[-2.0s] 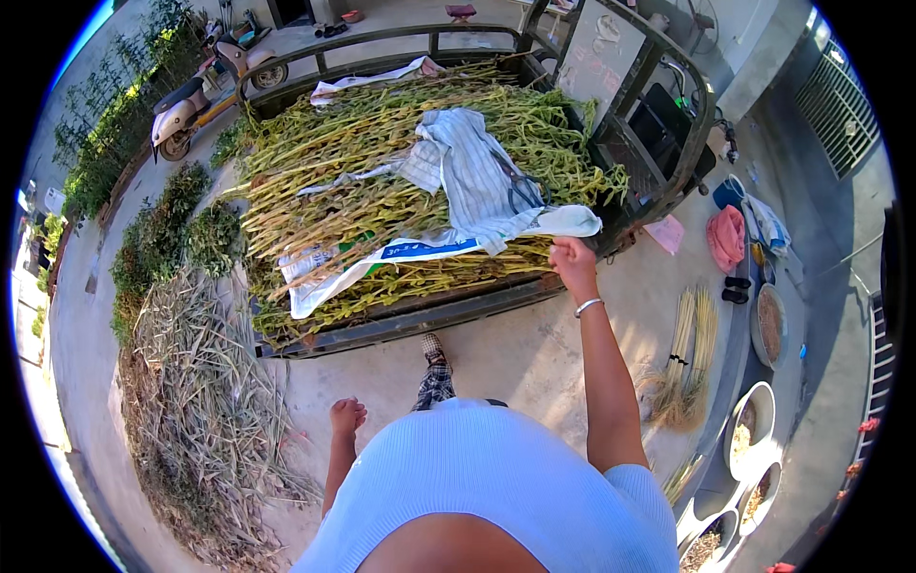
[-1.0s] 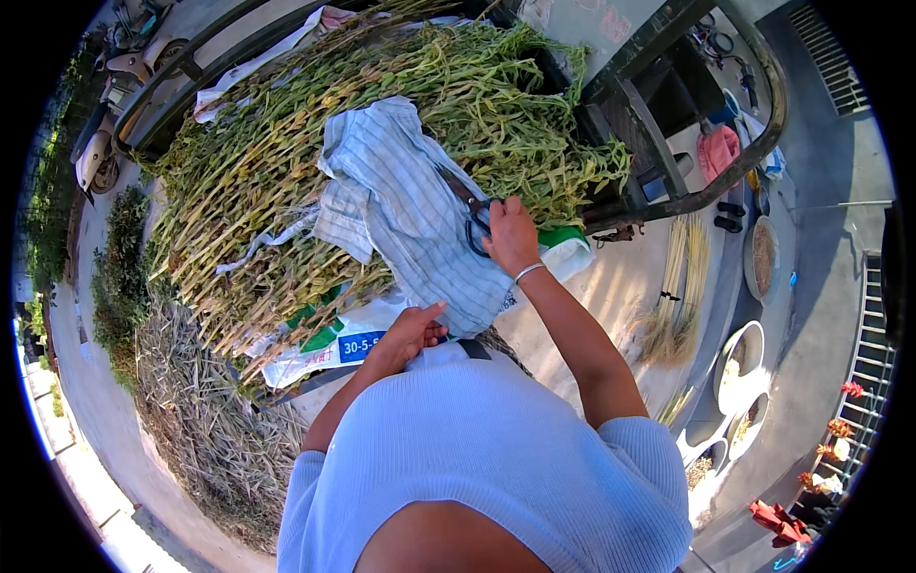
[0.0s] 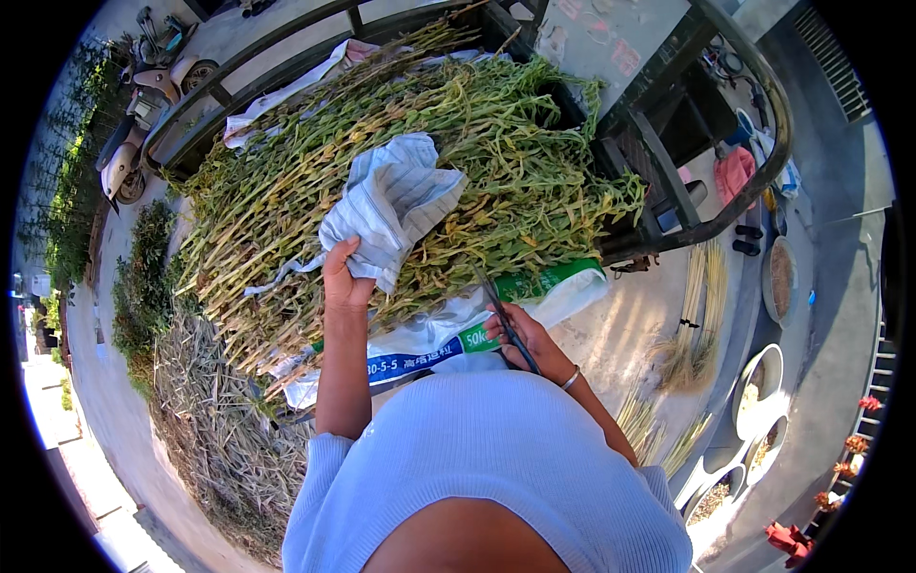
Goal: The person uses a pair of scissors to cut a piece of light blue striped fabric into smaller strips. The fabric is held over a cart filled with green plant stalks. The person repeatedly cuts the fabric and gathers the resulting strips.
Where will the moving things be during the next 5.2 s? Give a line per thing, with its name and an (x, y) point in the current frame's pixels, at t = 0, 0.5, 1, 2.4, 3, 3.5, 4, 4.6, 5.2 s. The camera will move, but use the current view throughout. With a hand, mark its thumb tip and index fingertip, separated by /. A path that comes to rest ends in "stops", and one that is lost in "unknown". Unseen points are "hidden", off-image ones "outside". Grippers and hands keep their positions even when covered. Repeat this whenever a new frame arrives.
dark-handled scissors: (505, 321) (471, 330) (512, 311) (538, 341) (539, 325) (543, 319) (542, 319) (544, 310) (537, 320)
light blue striped fabric: (389, 203) (414, 224) (419, 179) (446, 217) stops
left hand: (358, 243)/(363, 218) (375, 253)/(409, 246) (413, 193)/(408, 177) (485, 261)/(480, 254) (494, 286)/(488, 253) (489, 293)/(485, 256) (491, 287)/(483, 248) (492, 292)/(483, 250) (496, 290)/(487, 253)
right hand: (501, 346)/(493, 308) (470, 361)/(468, 331) (488, 337)/(491, 306) (509, 367)/(515, 337) (513, 354)/(518, 324) (514, 347)/(521, 322) (517, 364)/(518, 317) (517, 347)/(524, 325) (513, 366)/(514, 320)

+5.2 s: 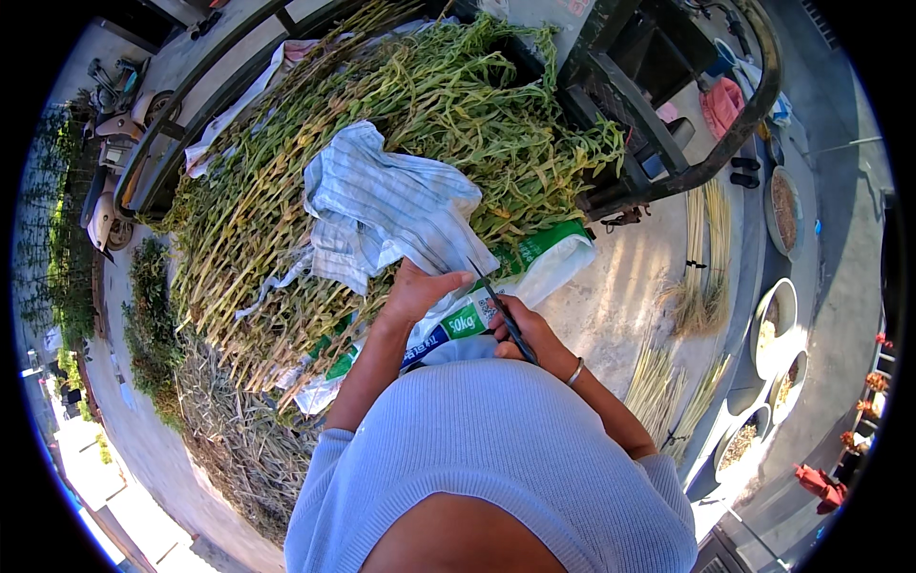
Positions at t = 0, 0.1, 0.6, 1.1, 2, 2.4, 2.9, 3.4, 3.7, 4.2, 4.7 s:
left hand: (467, 276)/(453, 236) (468, 279)/(455, 238) (467, 279)/(456, 239) (462, 279)/(450, 237) (456, 283)/(448, 240) (459, 283)/(452, 241) (455, 284)/(451, 244) (456, 280)/(451, 245) (459, 287)/(455, 249) (461, 284)/(456, 249) (429, 284)/(428, 261)

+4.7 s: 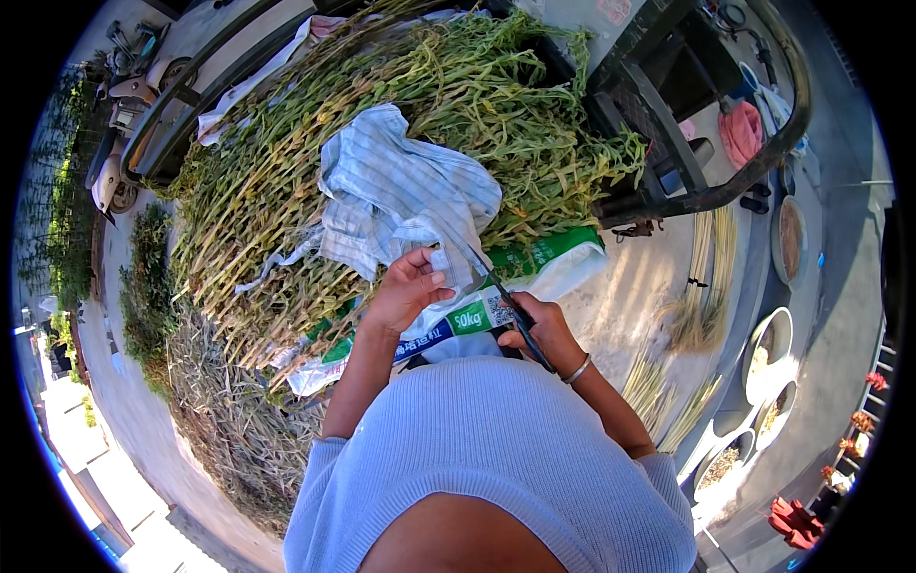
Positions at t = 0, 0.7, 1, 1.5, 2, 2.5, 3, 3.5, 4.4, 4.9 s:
dark-handled scissors: (511, 307) (509, 321) (500, 314) (500, 312) (560, 208) (511, 156) (522, 170) stops
light blue striped fabric: (405, 191) (407, 194) (408, 193) (408, 192) (402, 202) (388, 205) (390, 196) (369, 219) (369, 231) (375, 250)
left hand: (442, 277)/(442, 253) (460, 276)/(458, 245) (465, 279)/(463, 246) (470, 280)/(468, 250) (419, 307)/(402, 255) (372, 349)/(369, 323) (330, 310)/(321, 311) (276, 310)/(286, 299) (393, 336)/(383, 325) (382, 379)/(385, 368)
right hand: (496, 342)/(510, 308) (498, 358)/(501, 315) (489, 355)/(495, 314) (490, 346)/(502, 322) (566, 225)/(575, 195) (525, 196)/(528, 172) (458, 236)/(463, 237) (413, 287)/(402, 272) (409, 372)/(398, 352) (404, 210)/(412, 219)

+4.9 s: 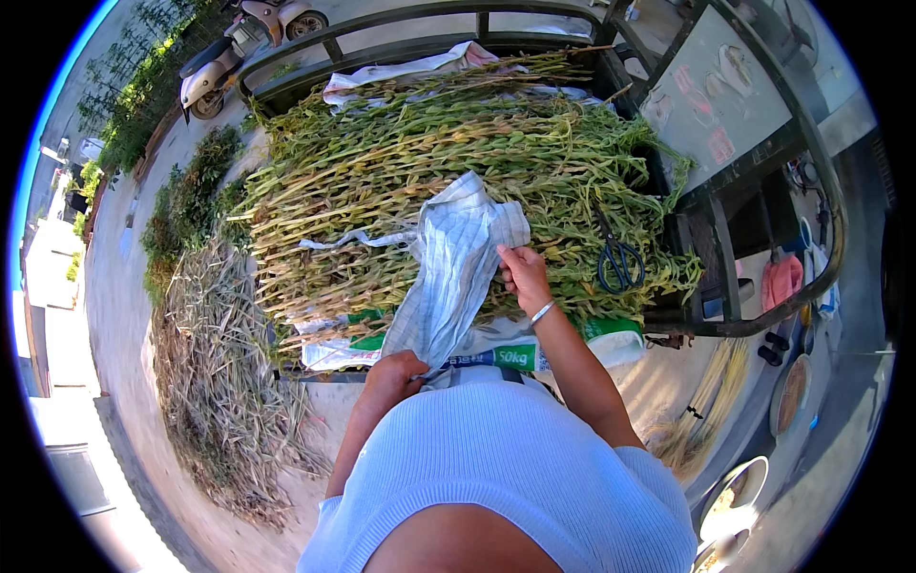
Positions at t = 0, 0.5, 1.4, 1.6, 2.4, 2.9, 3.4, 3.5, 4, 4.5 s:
dark-handled scissors: (614, 251) (614, 251) (614, 251) (609, 241) (571, 306) (503, 325) (494, 315) stops
light blue striped fabric: (455, 269) (404, 145) (426, 229) (426, 229) (432, 228) (434, 230) (434, 234) stops
left hand: (418, 382)/(425, 372) (247, 161)/(252, 144) (459, 298)/(464, 295) (463, 277)/(467, 283) (484, 278)/(476, 283) (484, 283)/(481, 287) (484, 293)/(486, 297) (484, 294)/(486, 298) (487, 300)/(480, 306) (487, 315)/(482, 320)
right hand: (501, 247)/(503, 258) (489, 61)/(487, 70) (580, 260)/(591, 250) (606, 258)/(619, 246) (563, 316)/(563, 298) (498, 338)/(495, 334) (491, 328)/(491, 326) stops

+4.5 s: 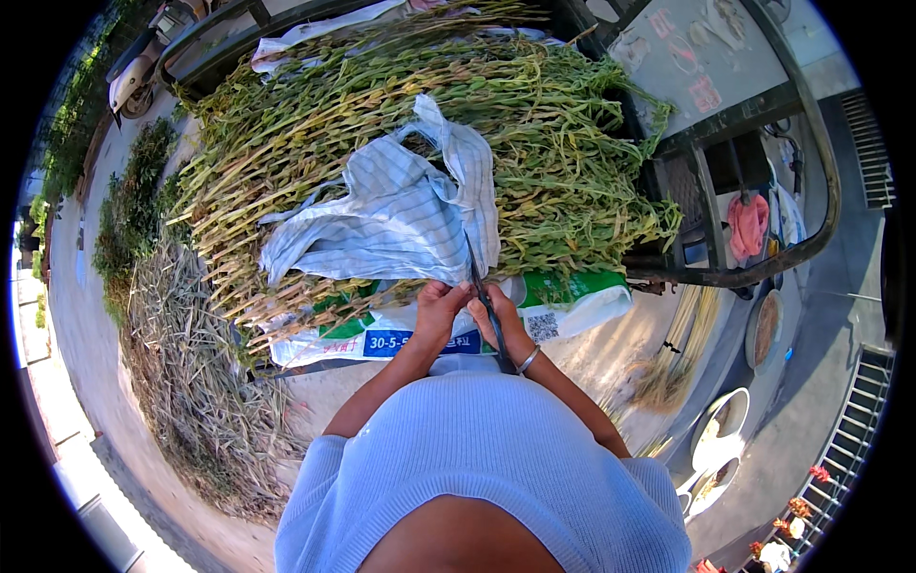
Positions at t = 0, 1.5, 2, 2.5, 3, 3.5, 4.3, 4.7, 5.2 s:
dark-handled scissors: (484, 298) (494, 301) (487, 290) (498, 294) (481, 293) (483, 298) (493, 299) (551, 264) (566, 283)
left hand: (463, 284)/(458, 290) (467, 240)/(462, 234) (471, 247)/(464, 236) (461, 251)/(454, 239) (459, 272)/(455, 257) (456, 271)/(456, 264) (443, 277)/(440, 261) (432, 271)/(431, 266) (438, 266)/(433, 272)
right hand: (468, 302)/(474, 295) (481, 318)/(489, 302) (482, 305)/(485, 284) (491, 311)/(493, 288) (481, 315)/(478, 281) (509, 329)/(475, 287) (492, 328)/(493, 303) (551, 281)/(559, 254) (551, 299)/(571, 271)

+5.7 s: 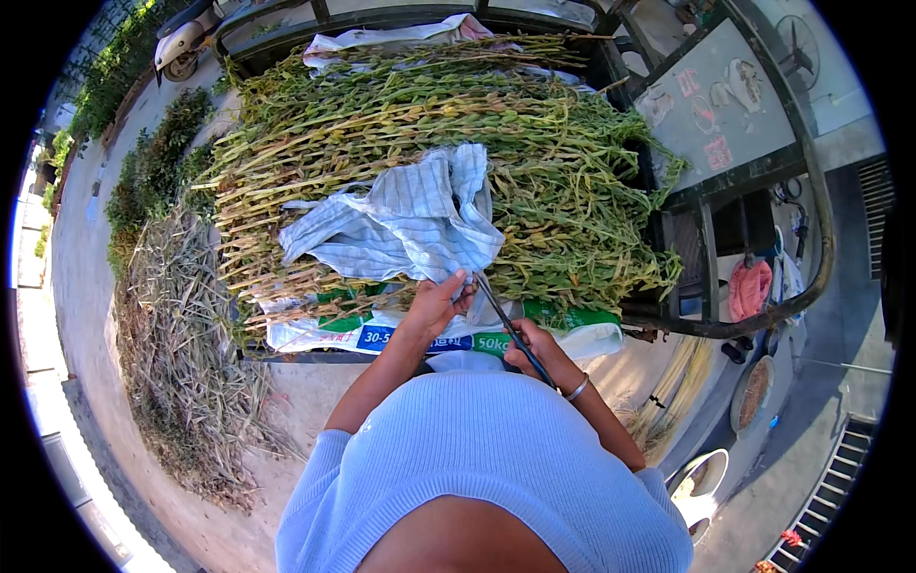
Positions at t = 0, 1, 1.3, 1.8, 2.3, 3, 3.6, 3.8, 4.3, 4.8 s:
dark-handled scissors: (510, 327) (490, 312) (494, 311) (551, 280) (567, 286) stops
light blue striped fabric: (405, 219) (406, 226) (407, 225) (408, 221) (407, 228) (405, 250) (422, 248) (422, 242) (449, 239) (442, 228)
left hand: (461, 272)/(464, 276) (466, 284)/(474, 280) (465, 281)/(474, 275) (460, 275)/(460, 286) (460, 291)/(452, 314) (420, 340)/(417, 352) (452, 338)/(447, 309) (461, 338)/(459, 308) (393, 309)/(401, 306) (364, 265)/(364, 270)
right hand: (501, 358)/(509, 333) (477, 324)/(486, 312) (486, 334)/(491, 315) (554, 300)/(566, 270) (493, 256)/(497, 257) (510, 210)/(512, 208) (520, 227)/(506, 221) (512, 209)/(502, 206) (588, 194)/(572, 191) (529, 226)/(538, 212)

